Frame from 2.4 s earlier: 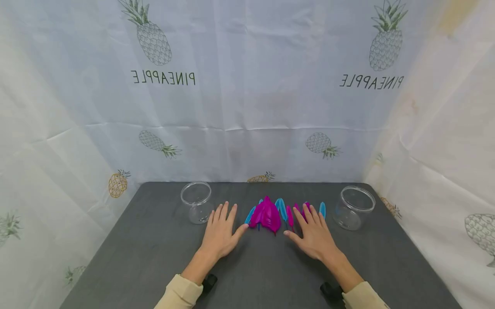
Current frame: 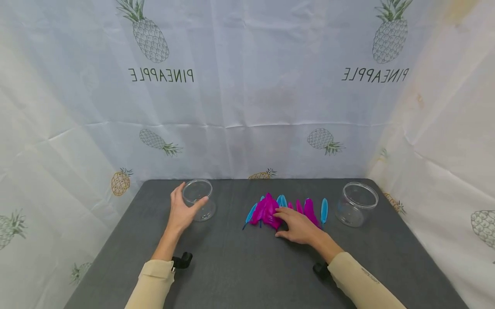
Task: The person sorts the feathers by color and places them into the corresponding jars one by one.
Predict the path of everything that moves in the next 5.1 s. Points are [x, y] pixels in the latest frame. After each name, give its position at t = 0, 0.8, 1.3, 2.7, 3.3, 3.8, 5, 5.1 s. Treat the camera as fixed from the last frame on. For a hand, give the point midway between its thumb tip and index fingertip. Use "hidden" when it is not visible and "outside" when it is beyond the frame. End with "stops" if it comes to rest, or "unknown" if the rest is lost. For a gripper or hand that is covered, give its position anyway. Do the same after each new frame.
clear plastic jar: [200, 201] [200, 200] [203, 204] [215, 213] [219, 218] [221, 220] stops
magenta feather: [271, 212] [271, 210] [270, 208] [271, 202] [266, 195] [258, 193] [229, 197] [227, 199]
left hand: [192, 191] [192, 191] [196, 196] [209, 205] [214, 208] [217, 211] stops
right hand: [275, 228] [273, 229] [275, 218] [278, 198] [275, 188] [265, 185] [231, 188] [230, 190]

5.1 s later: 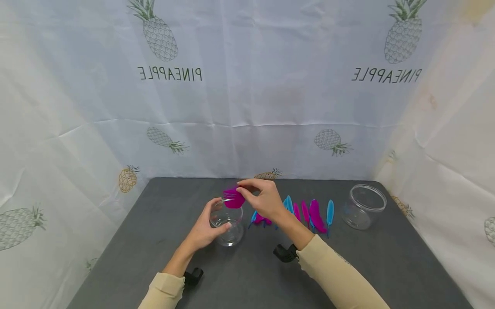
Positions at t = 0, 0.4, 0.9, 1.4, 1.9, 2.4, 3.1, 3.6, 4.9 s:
magenta feather: [234, 198] [232, 204] [229, 208] [227, 212] [234, 226] stops
right hand: [236, 189] [232, 196] [228, 205] [225, 211] [224, 212] [232, 208] [248, 205] [254, 205] [258, 216]

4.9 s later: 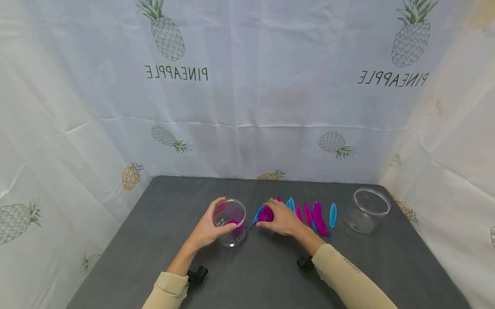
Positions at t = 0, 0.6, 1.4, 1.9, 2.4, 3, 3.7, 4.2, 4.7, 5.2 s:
magenta feather: [265, 215] [264, 216] [265, 211] [268, 209] [268, 206] [266, 203] [262, 196] [259, 194] [249, 194] [241, 198]
right hand: [260, 217] [259, 222] [260, 224] [260, 217] [263, 209] [264, 199] [262, 189] [261, 186] [252, 188] [241, 192]

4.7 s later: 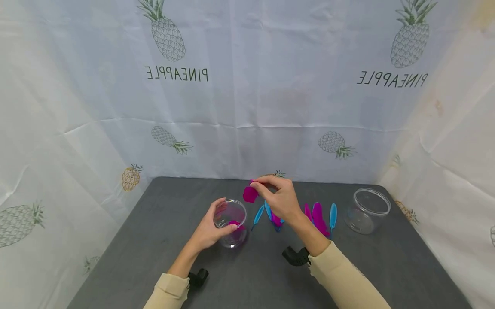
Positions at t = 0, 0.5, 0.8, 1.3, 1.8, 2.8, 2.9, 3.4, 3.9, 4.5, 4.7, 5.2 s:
magenta feather: [250, 194] [242, 199] [238, 202] [235, 209] [235, 215] [237, 225] [237, 225] hidden hidden hidden hidden hidden
right hand: [253, 188] [242, 192] [237, 196] [231, 203] [229, 208] [229, 211] [230, 210] [236, 210] [247, 209] [262, 209] [267, 208] [272, 211]

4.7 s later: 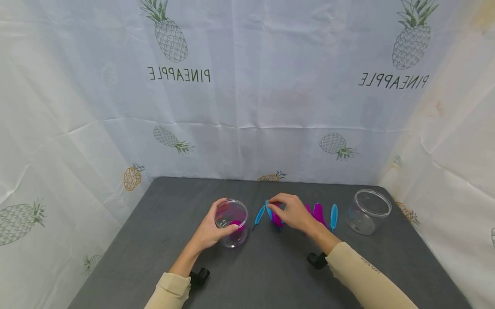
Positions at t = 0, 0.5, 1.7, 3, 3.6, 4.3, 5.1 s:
magenta feather: [277, 215] [277, 215] [277, 215] [274, 211] [273, 207] [273, 207] [270, 202]
right hand: [268, 208] [273, 211] [277, 225] [273, 226] [274, 216] [276, 205] [272, 198]

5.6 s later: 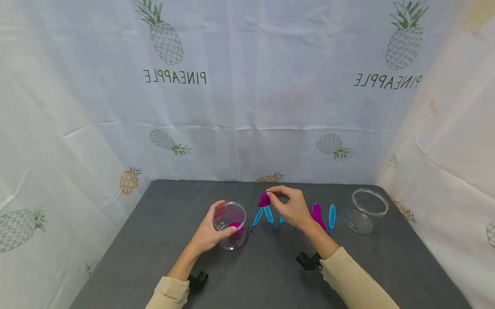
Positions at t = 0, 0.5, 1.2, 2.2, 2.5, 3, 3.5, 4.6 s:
magenta feather: [265, 200] [258, 196] [241, 202] [235, 214] [233, 216] [236, 227] hidden hidden
right hand: [268, 196] [262, 192] [243, 198] [233, 214] [232, 216] [234, 216] [243, 217] [277, 221]

